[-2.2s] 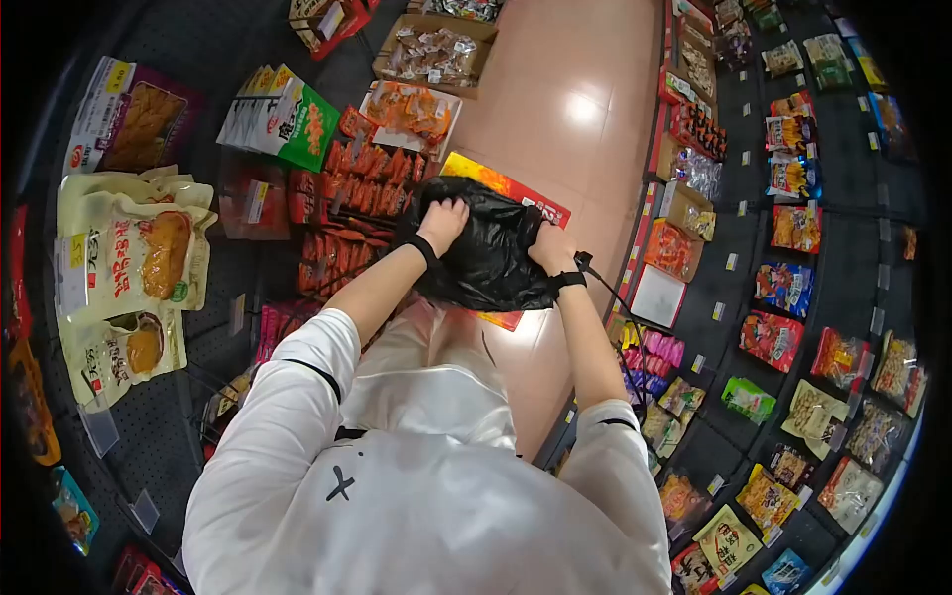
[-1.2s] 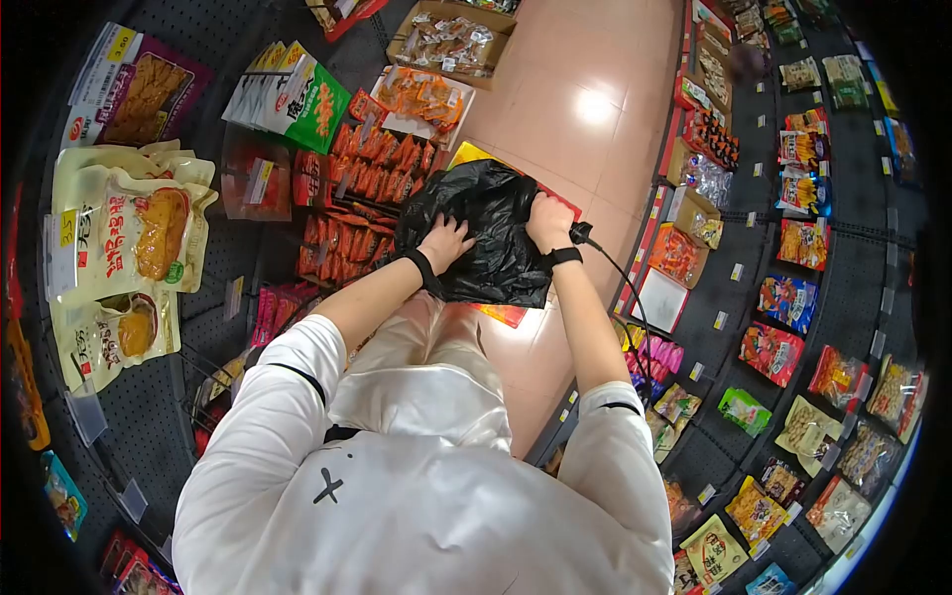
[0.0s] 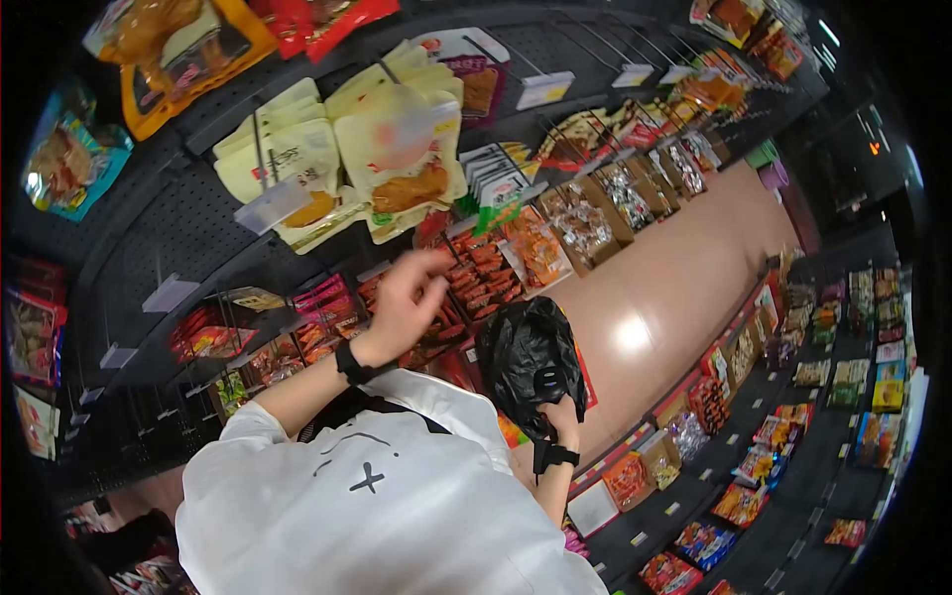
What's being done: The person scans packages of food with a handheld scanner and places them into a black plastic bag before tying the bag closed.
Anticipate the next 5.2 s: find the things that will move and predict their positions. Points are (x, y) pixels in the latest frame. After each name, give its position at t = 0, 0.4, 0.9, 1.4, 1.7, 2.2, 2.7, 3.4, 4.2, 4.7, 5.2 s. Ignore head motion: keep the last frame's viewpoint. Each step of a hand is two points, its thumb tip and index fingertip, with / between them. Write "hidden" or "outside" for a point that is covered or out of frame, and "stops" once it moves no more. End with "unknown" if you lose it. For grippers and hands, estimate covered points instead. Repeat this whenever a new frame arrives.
black plastic bag: (528, 357) (528, 357) (528, 357) (528, 357) (528, 357) (528, 357) (528, 357) (528, 357) (553, 398) (543, 379) (546, 367)
black handheld barcode scanner: (550, 387) (544, 369) (551, 389) (555, 385) (575, 368) (576, 384) (572, 387) (626, 426) (586, 420) stops
cream chicken snack pouch: (402, 161) (402, 153) (415, 168) (438, 254) (444, 290) (466, 334) (465, 329) (499, 356) (533, 360) (537, 368) (537, 368)
left hand: (441, 282)/(445, 263) (377, 196)/(351, 177) (392, 191)/(390, 191) (407, 243)/(420, 235) (445, 290)/(468, 325) (468, 317)/(487, 375) (468, 317)/(481, 372) (487, 341)/(496, 346) (528, 362)/(533, 360) (530, 385)/(514, 386) (515, 357)/(502, 322)
right hand: (539, 409)/(547, 396) (532, 395)/(539, 383) (534, 410)/(542, 399) (539, 405)/(547, 393) (552, 387)/(559, 382) (548, 407)/(558, 390) (537, 419)/(567, 377) (610, 425)/(607, 426) (575, 420)/(571, 422) stops

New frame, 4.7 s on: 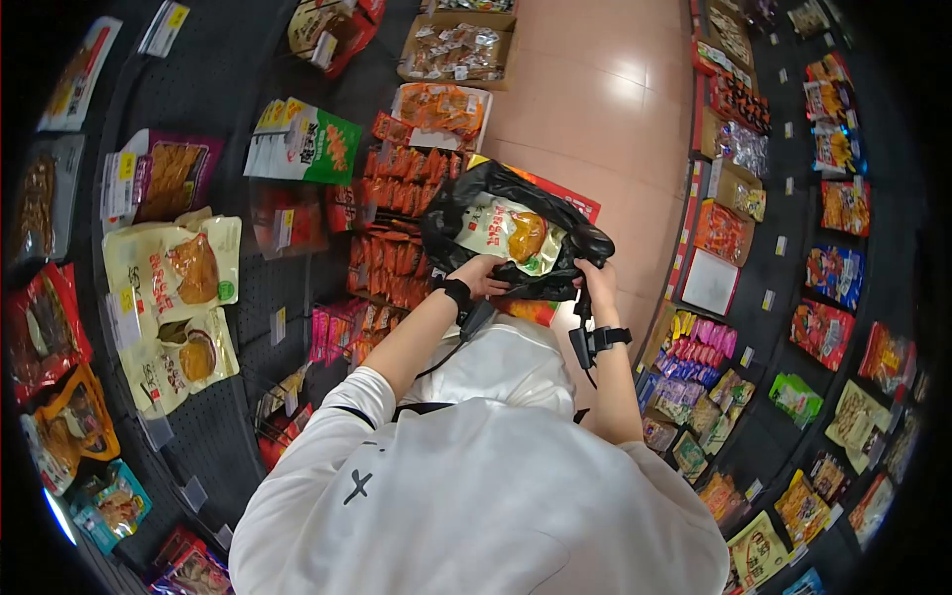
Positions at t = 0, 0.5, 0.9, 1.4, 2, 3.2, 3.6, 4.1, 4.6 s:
black plastic bag: (513, 238) (496, 232) (479, 250) (467, 260) (471, 258) (390, 278) (390, 278) (390, 278) (534, 262)
black handheld barcode scanner: (592, 248) (580, 247) (579, 247) (538, 225) (555, 252) (438, 291) (437, 292) (519, 240) (606, 247)
cream chicken snack pouch: (176, 272) (176, 272) (176, 272) (176, 266) (180, 271) (346, 309) (355, 308) (375, 290) (468, 224)
left hand: (503, 258)/(498, 266) (460, 250)/(423, 231) (362, 264)/(359, 240) (185, 306)/(176, 324) (181, 304)/(180, 313) (323, 312)/(375, 310) (322, 306)/(384, 307) (351, 286)/(397, 282) (442, 227)/(437, 212)
right hand: (578, 259)/(580, 261) (571, 256)/(574, 256) (568, 261)/(573, 261) (524, 248)/(532, 237) (540, 269)/(546, 266) (432, 337)/(437, 300) (437, 340)/(435, 303) (507, 280)/(513, 267) (589, 259)/(592, 258)

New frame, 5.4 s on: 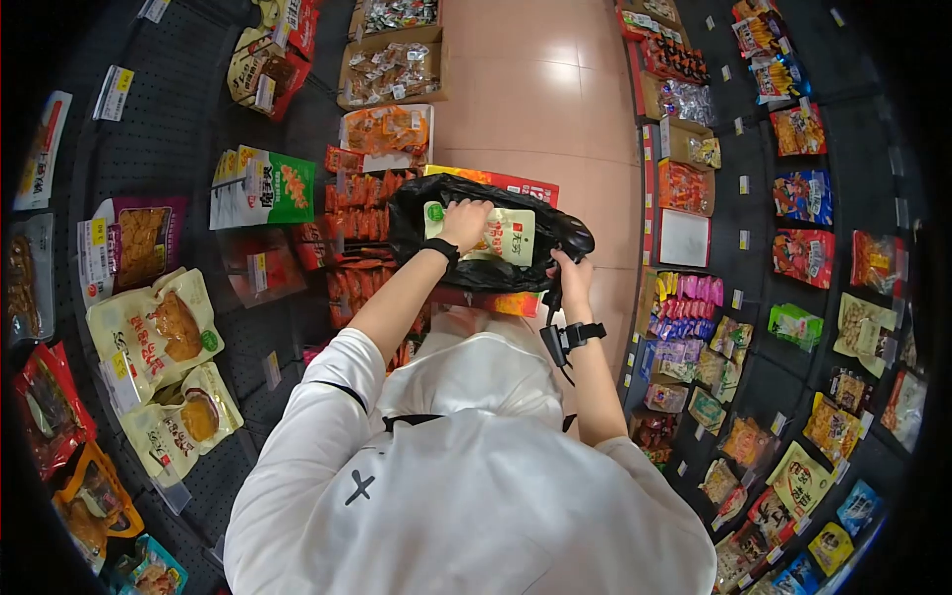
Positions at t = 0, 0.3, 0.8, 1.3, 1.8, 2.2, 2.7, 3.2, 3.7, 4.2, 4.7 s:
black plastic bag: (491, 241) (480, 236) (468, 230) (463, 237) (455, 252) (450, 259) (456, 259) (442, 263) (409, 262) stops
black handheld barcode scanner: (573, 239) (571, 236) (566, 235) (563, 235) (555, 224) (529, 207) (531, 212) (505, 210) (405, 280) (411, 291) (409, 295)
cream chicken snack pouch: (158, 333) (158, 333) (158, 333) (158, 333) (158, 333) (158, 333) (156, 347) (241, 347) (328, 345) (337, 339) (343, 339)
left hand: (484, 226)/(485, 213) (481, 222)/(491, 189) (473, 228)/(476, 205) (472, 301)/(480, 280) (339, 284)/(321, 264) (175, 370)/(166, 387) (169, 369)/(169, 373) (214, 366)/(214, 336) (312, 346)/(369, 329) (326, 338)/(367, 328) (334, 334)/(366, 327)
right hand: (555, 250)/(558, 251) (554, 250)/(558, 252) (549, 252)/(560, 247) (546, 251)/(552, 251) (537, 242)/(540, 239) (516, 228)/(521, 225) (519, 233)/(522, 230) (491, 232)/(499, 225) (408, 323)/(407, 303) (418, 334)/(415, 312) (416, 332)/(419, 318)

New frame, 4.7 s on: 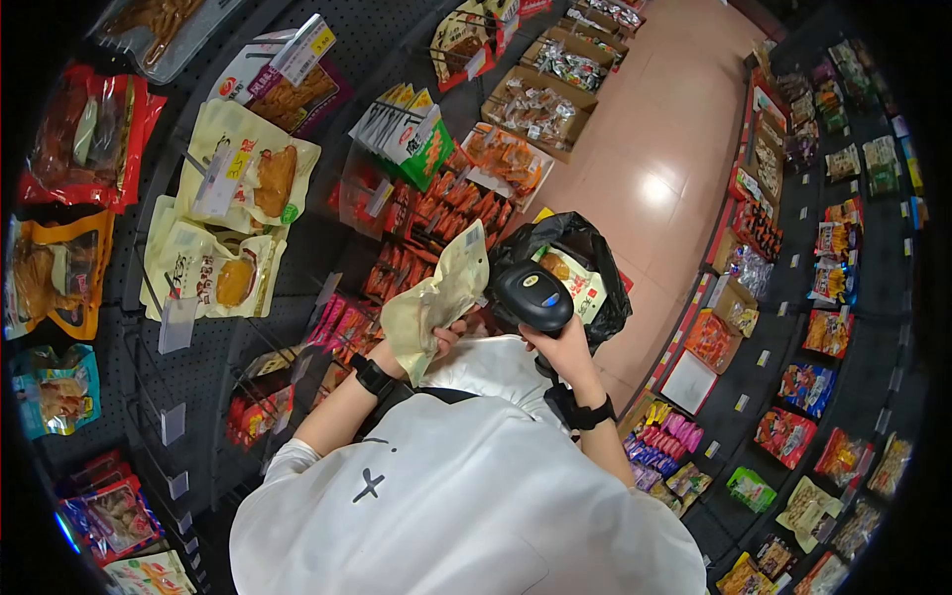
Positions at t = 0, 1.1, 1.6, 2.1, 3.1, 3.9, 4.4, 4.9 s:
black plastic bag: (568, 275) (568, 285) (564, 284) (561, 286) (554, 288) (550, 290) (550, 290) (565, 285)
black handheld barcode scanner: (533, 297) (633, 329) (632, 330) (621, 319) (653, 311) (625, 282) (623, 287) (597, 280)
cream chicken snack pouch: (437, 300) (564, 281) stops
cream chicken snack pouch: (253, 173) (253, 173) (253, 173) (253, 173) (253, 173) (254, 172) (292, 191) (390, 272)
left hand: (433, 292)/(468, 303) (555, 270)/(555, 272) (551, 288)/(550, 295) (525, 341)/(529, 331) (432, 241)/(429, 224) (255, 186)/(241, 199) (286, 226)/(281, 213) (391, 265)/(426, 255)
right hand: (523, 328)/(526, 320) (621, 329)/(618, 333) (620, 329)/(617, 332) (609, 318)/(606, 317) (636, 313)/(640, 313) (606, 292)/(618, 287) (604, 295)/(614, 295) (574, 286)/(578, 282)

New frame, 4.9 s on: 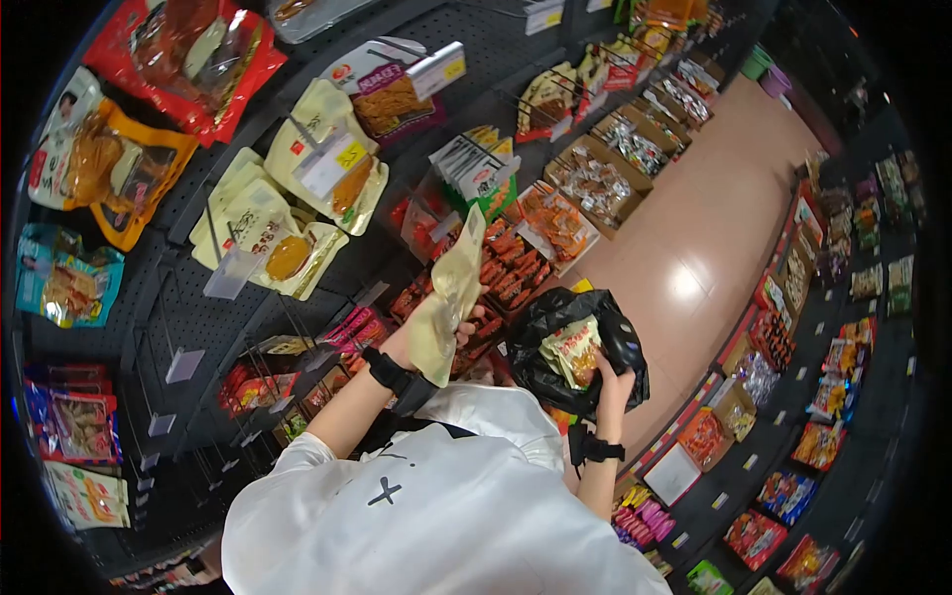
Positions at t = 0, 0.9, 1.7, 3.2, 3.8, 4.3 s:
black plastic bag: (573, 350) (573, 350) (573, 350) (590, 361) (576, 350) (572, 352)
black handheld barcode scanner: (622, 354) (581, 356) (654, 389) (656, 413) (645, 405) (647, 405)
cream chicken snack pouch: (446, 297) (488, 327) (548, 335) (608, 364) (598, 366) (598, 366)
left hand: (450, 291)/(482, 291) (478, 313)/(519, 341) (530, 321)/(538, 333) (568, 339)/(581, 323) (523, 292)/(521, 295) (513, 298)/(516, 294)
right hand: (600, 355)/(604, 352) (561, 385)/(571, 361) (639, 390)/(640, 395) (643, 408)/(643, 409) (631, 402)/(629, 403) (633, 404)/(632, 404)

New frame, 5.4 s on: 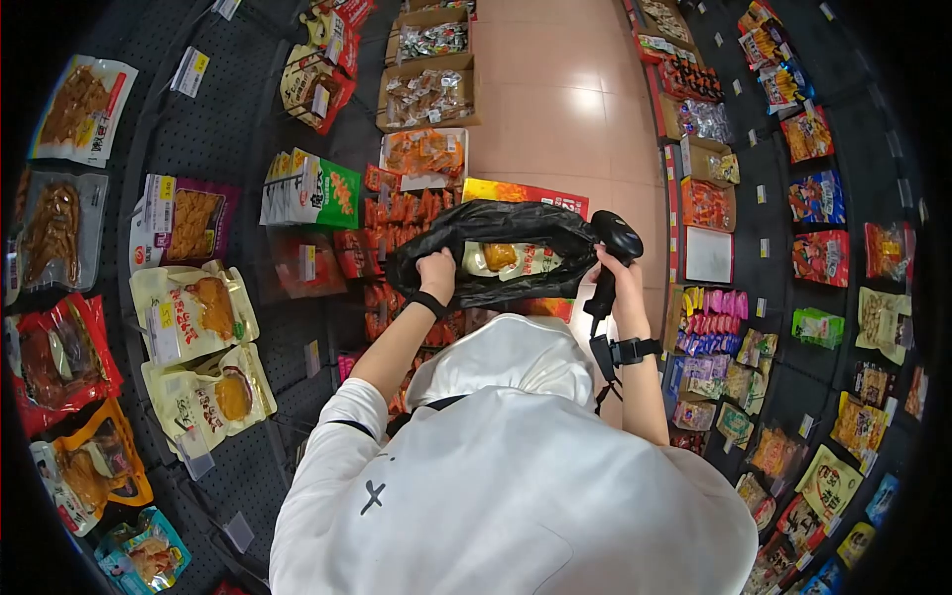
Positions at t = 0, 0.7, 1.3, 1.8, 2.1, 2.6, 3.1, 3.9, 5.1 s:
black plastic bag: (498, 256) (509, 258) (513, 247) (513, 248) (516, 246) (534, 197) (513, 255) (514, 250) (514, 246)
black handheld barcode scanner: (614, 241) (600, 224) (610, 227) (584, 225) (587, 202) (558, 212) (571, 208) (631, 234) (606, 442)
left hand: (444, 267)/(442, 254) (447, 264)/(458, 240) (538, 245)/(534, 243) (521, 241)/(521, 232) (491, 238)/(504, 200) (567, 223)/(556, 189) (501, 239)/(500, 235) (441, 252)/(442, 265) (439, 426)/(441, 424)
right hand: (601, 251)/(599, 248) (590, 246)/(587, 227) (594, 246)/(589, 231) (574, 250)/(566, 237) (572, 241)/(572, 210) (557, 249)/(552, 207) (566, 235)/(560, 222) (633, 225)/(619, 222) (594, 450)/(604, 451)

